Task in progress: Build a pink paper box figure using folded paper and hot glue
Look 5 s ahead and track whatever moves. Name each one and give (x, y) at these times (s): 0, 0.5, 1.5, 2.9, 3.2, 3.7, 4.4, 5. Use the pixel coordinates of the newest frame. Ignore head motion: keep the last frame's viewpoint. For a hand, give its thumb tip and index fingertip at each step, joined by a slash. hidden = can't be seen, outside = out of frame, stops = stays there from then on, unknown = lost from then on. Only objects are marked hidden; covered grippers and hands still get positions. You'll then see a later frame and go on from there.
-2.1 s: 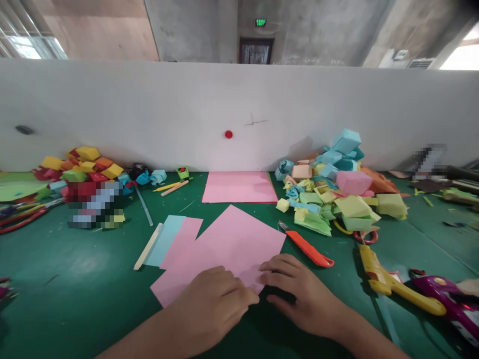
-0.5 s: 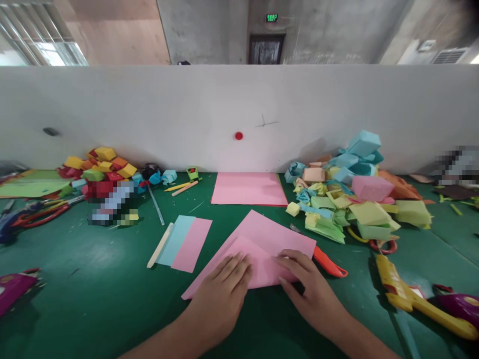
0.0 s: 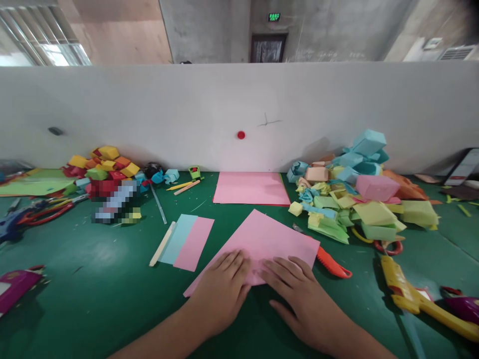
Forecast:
left hand: (248, 282)/(253, 259) (249, 287)/(258, 267) (248, 290)/(256, 264) (253, 309)/(255, 265) (214, 321)/(213, 274) (205, 298)/(215, 264) (246, 275)/(257, 252) (246, 274)/(257, 251)
right hand: (277, 299)/(257, 273) (271, 299)/(257, 267) (269, 296)/(257, 264) (269, 296)/(256, 265) (270, 296)/(257, 264) (270, 295)/(257, 263) (269, 297)/(258, 261) (263, 324)/(251, 277)

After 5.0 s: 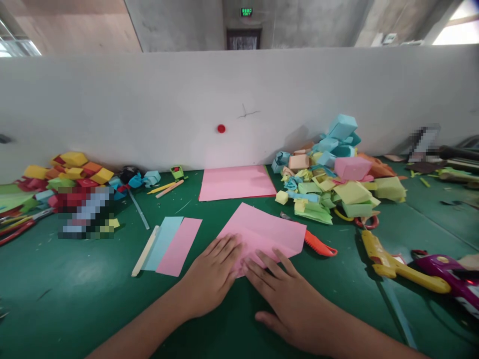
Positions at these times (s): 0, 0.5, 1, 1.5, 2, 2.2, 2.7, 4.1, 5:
pink paper sheet: (250, 240) (253, 241) (251, 242) (247, 247) (251, 265) (258, 262) (260, 263) (262, 269) (262, 269)
orange utility knife: (314, 242) (314, 242) (314, 242) (314, 242) (314, 242) (314, 242) (307, 224) (257, 253) (257, 253)
left hand: (237, 270)/(247, 245) (236, 270)/(248, 245) (230, 318)/(246, 274) (166, 313)/(183, 288) (206, 308)/(220, 294) (255, 317)/(269, 293) (260, 319)/(279, 301) (261, 330)/(281, 301) (265, 330)/(282, 300)
right hand: (257, 317)/(242, 272) (291, 301)/(280, 261) (293, 302)/(287, 263) (293, 298)/(286, 263) (306, 306)/(284, 272) (311, 291)/(289, 270) (323, 235)/(310, 218) (269, 259)/(252, 249) (270, 257)/(250, 248)

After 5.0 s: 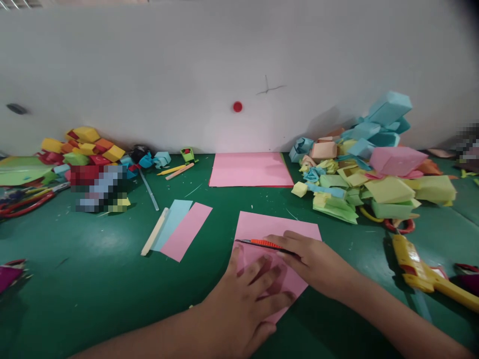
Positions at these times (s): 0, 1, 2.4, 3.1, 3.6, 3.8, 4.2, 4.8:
orange utility knife: (269, 246) (273, 245) (280, 247) (280, 247) (282, 247) (283, 247) stops
right hand: (283, 251)/(261, 239) (285, 250)/(264, 238) (291, 252)/(269, 240) (290, 253)/(269, 240) (291, 253)/(272, 242) (292, 253)/(272, 241) (294, 252)/(274, 241) (297, 253)/(277, 241)

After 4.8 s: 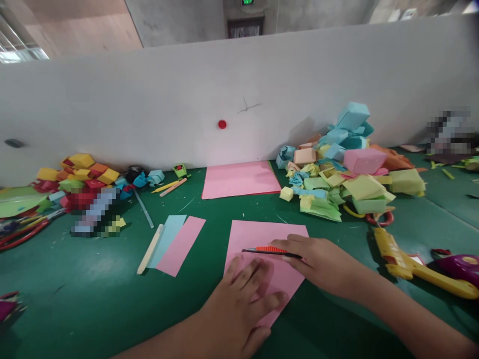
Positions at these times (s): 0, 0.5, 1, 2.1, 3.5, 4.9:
orange utility knife: (272, 251) (274, 252) (276, 251) (279, 251) (285, 249) (291, 250)
right hand: (287, 256)/(268, 246) (289, 256)/(269, 247) (291, 256)/(271, 246) (294, 255)/(273, 245) (300, 254)/(280, 243) (304, 254)/(284, 244)

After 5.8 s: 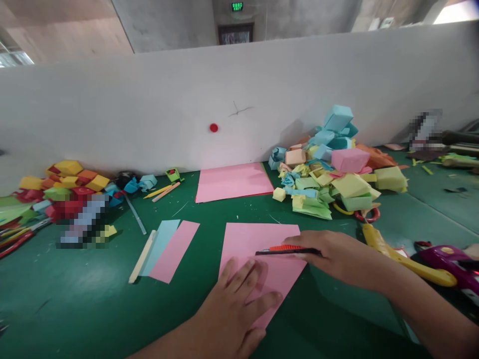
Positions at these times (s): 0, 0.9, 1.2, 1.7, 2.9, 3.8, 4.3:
orange utility knife: (288, 250) (292, 249) (294, 249) (295, 249) (301, 248) (306, 252) (306, 252)
right hand: (301, 253)/(280, 244) (303, 252)/(281, 244) (305, 251)/(283, 246) (305, 250)/(284, 245) (311, 250)/(290, 245) (321, 254)/(295, 246) (321, 256)/(298, 245)

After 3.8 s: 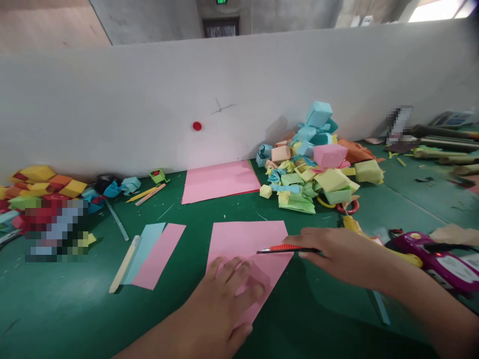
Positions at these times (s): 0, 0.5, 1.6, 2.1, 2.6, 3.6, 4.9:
left hand: (249, 323)/(267, 288) (267, 303)/(267, 268) (246, 266)/(243, 250) (249, 276)/(246, 263) (235, 254)/(233, 241) (221, 235)/(221, 233) (213, 243)/(214, 240)

